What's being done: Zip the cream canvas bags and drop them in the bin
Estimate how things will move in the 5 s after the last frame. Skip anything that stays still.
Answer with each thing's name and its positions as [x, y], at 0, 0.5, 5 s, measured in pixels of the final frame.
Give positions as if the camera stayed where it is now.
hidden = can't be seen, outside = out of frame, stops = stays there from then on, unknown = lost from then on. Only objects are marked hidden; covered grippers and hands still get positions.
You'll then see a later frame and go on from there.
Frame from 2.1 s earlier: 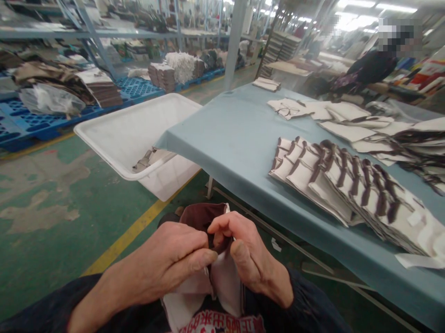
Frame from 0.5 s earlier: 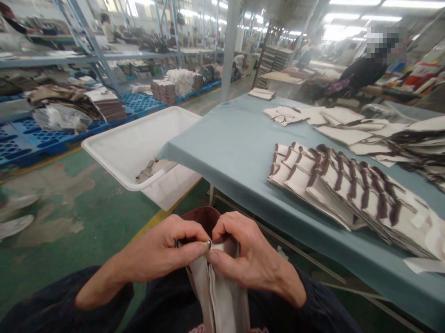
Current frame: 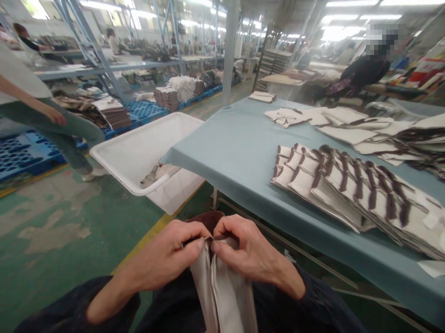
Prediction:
cream canvas bag with brown lining: [221, 282] [207, 262] hidden

